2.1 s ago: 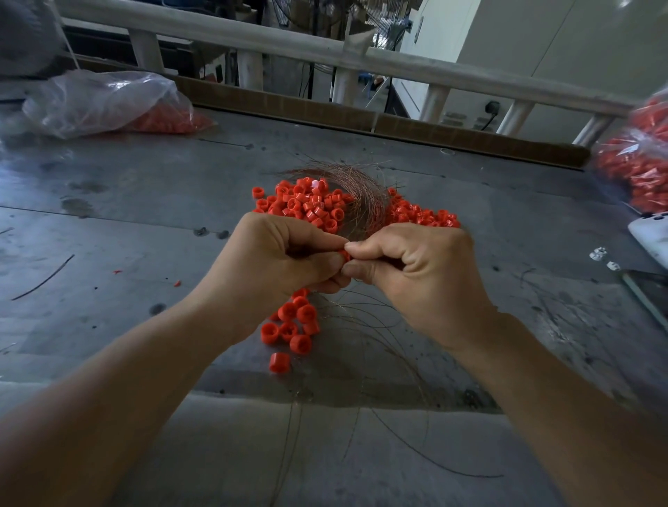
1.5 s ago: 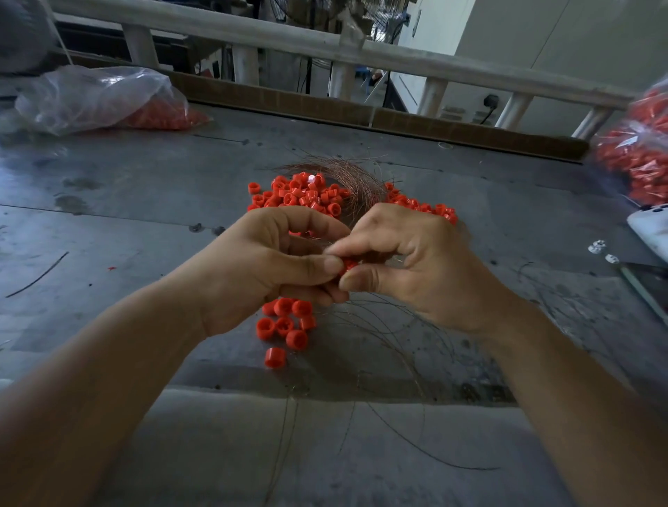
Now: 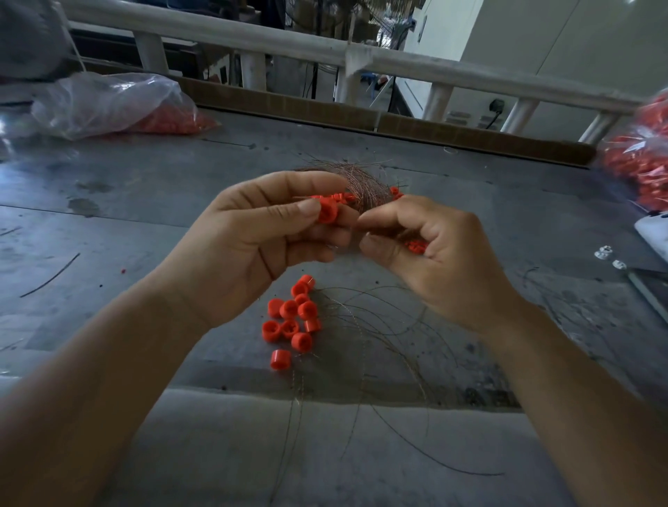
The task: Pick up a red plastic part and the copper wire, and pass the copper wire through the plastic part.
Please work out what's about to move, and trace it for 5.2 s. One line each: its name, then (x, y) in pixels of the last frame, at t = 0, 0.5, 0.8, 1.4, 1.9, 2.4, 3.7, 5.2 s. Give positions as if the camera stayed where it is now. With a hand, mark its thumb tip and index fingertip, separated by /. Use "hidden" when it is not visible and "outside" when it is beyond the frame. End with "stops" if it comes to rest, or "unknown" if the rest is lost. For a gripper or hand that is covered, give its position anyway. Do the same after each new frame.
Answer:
red plastic cap: (326, 211) (309, 292) stops
thin copper wire: (363, 228) (367, 246) (352, 291) (385, 290) stops
red plastic cap: hidden hidden hidden (290, 241) (290, 244) hidden hidden (334, 243)
left hand: (318, 217)/(354, 196) (335, 254)/(333, 239) (310, 251)/(312, 256) (293, 242)/(301, 228) (306, 244)/(309, 234) (320, 244)/(304, 250) (330, 251)/(324, 246) (350, 262)/(366, 224)
right hand: (354, 238)/(345, 210) (363, 241)/(356, 241) (346, 290)/(340, 291) (369, 243)/(372, 251) (375, 239)/(379, 248) (373, 244)/(377, 253) (343, 272)/(342, 244) (366, 237)/(361, 233)

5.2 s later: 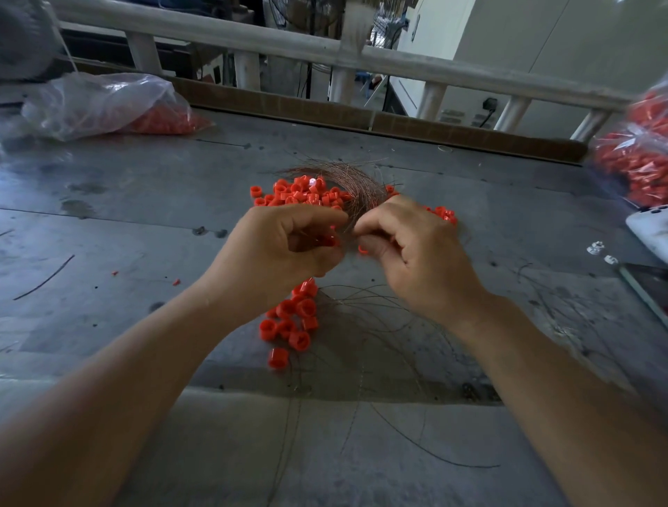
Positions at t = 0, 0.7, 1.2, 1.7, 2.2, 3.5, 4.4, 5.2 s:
red plastic cap: (328, 239) (329, 231) (328, 229) (339, 229) (343, 226) (345, 223) (341, 234) (342, 237)
thin copper wire: (353, 234) (367, 228) (362, 231) (356, 228) (359, 227) (368, 242) (384, 270) (379, 273)
left hand: (344, 258)/(359, 220) (338, 255)/(345, 219) (339, 252)/(351, 217) (338, 250)/(356, 218) (336, 247)/(357, 213) (332, 242)/(360, 223) (334, 248)/(350, 227) (336, 250)/(353, 228)
right hand: (360, 233)/(355, 230) (366, 217)/(370, 223) (361, 222)/(364, 227) (356, 227)/(353, 232) (357, 229)/(356, 233) (345, 252)/(372, 240) (409, 269)/(418, 263) (367, 237)/(355, 222)

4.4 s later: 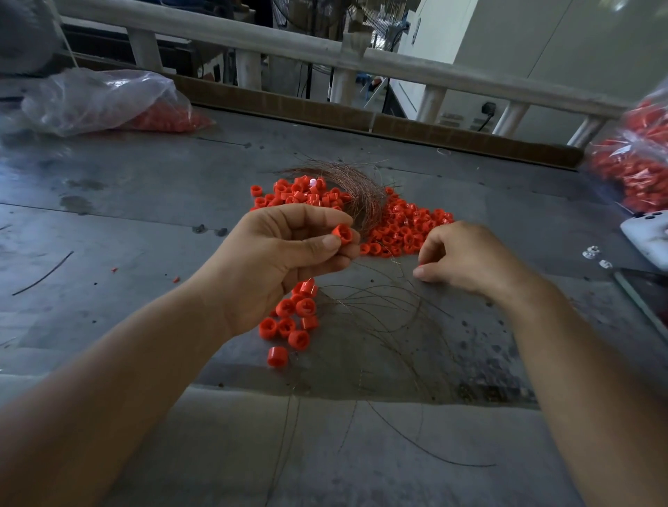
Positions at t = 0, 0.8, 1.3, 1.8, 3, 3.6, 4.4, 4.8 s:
red plastic cap: (342, 234) (342, 238) (341, 238) (338, 236) (347, 246) (353, 259) (336, 240) (325, 229)
thin copper wire: (384, 271) (379, 273) (377, 276) (372, 275) (366, 285) (360, 305) (354, 300) (352, 254)
small red plastic insert: hidden (372, 238) (368, 227) (346, 234) (350, 245) hidden hidden hidden
left hand: (335, 248)/(351, 228) (337, 251)/(354, 229) (337, 252)/(355, 230) (337, 248)/(348, 229) (343, 252)/(368, 241) (371, 279)/(368, 201) (370, 269)/(367, 211) (320, 229)/(348, 227)
right hand: (408, 271)/(417, 265) (367, 238)/(356, 223) (362, 240)/(360, 220) (337, 246)/(332, 219) (341, 252)/(342, 214) (333, 267)/(331, 254) (325, 284)/(325, 262) (344, 262)/(343, 259)

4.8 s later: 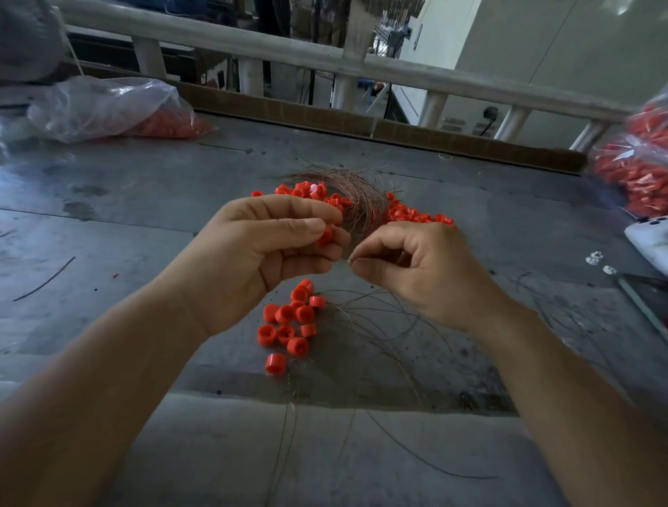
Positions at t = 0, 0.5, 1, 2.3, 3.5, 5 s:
red plastic cap: (324, 235) (303, 299) stops
thin copper wire: (350, 260) (341, 303) (366, 312) hidden hidden hidden
red plastic cap: hidden hidden hidden (303, 243) (328, 228) (330, 232)
left hand: (317, 236)/(345, 233) (289, 215)/(291, 216) (281, 236)/(280, 210) (307, 247)/(315, 230) (338, 248)/(345, 219) (333, 262)/(344, 227)
right hand: (342, 268)/(341, 265) (333, 306)/(329, 305) (342, 283)/(344, 283) (359, 242)/(359, 225) (359, 227)/(360, 232) (359, 228)/(362, 237)

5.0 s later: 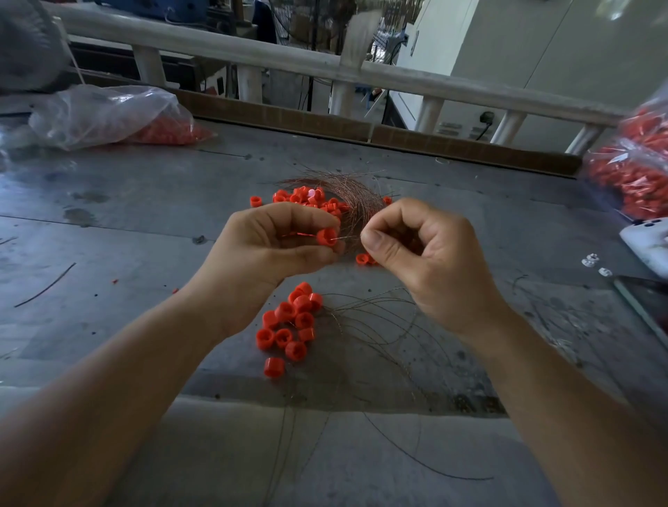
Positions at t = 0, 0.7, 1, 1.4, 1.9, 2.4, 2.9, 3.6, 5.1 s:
red plastic cap: (328, 237) (336, 244) (338, 236) (340, 236) (339, 237) (338, 242) (339, 243) (338, 243) (332, 253)
thin copper wire: (356, 237) (352, 246) (356, 243) (358, 241) (358, 251) (393, 266) (396, 282) (397, 283) (368, 302)
small red plastic insert: hidden hidden hidden hidden hidden hidden hidden (377, 259) (341, 252)
left hand: (331, 267)/(341, 232) (337, 270)/(347, 242) (328, 257)/(351, 231) (324, 252)/(352, 226) (330, 255)/(354, 231) (330, 258)/(352, 236) (327, 258)/(352, 240) (328, 259)/(352, 241) (332, 268)/(344, 245)
right hand: (356, 233)/(359, 242) (348, 242)/(352, 254) (352, 237)/(356, 249) (354, 236)/(357, 248) (349, 248)/(351, 257) (408, 203)/(413, 227) (364, 252)/(352, 237) (364, 263)/(358, 254) (334, 260)/(332, 235)

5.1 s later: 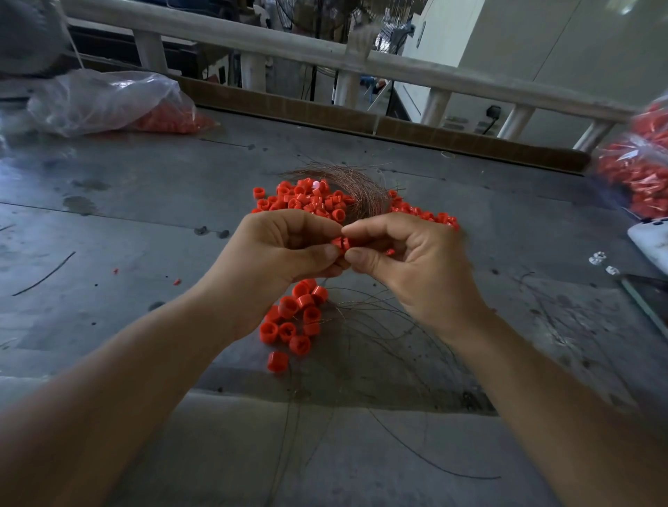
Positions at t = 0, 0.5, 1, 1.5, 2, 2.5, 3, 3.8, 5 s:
red plastic cap: (338, 245) (343, 249) (346, 251) (349, 254) (358, 257) (358, 254) (357, 247) (299, 291) (299, 291)
thin copper wire: (374, 296) (375, 297) (375, 299) (378, 299) (380, 302) (376, 296) (370, 298) (350, 244) (375, 297)
left hand: (338, 260)/(351, 237) (342, 262)/(355, 236) (343, 264)/(358, 248) (344, 266)/(369, 247) (367, 277)/(371, 210) (369, 275)/(371, 191) (347, 264)/(362, 196) (346, 242)/(341, 233) (290, 243)/(300, 238)
right hand: (340, 252)/(338, 226) (343, 257)/(342, 228) (342, 256)/(345, 234) (340, 262)/(337, 212) (342, 263)/(338, 258) (341, 261)/(340, 260) (345, 255)/(339, 211) (355, 239)/(348, 231) (359, 243)/(395, 256)

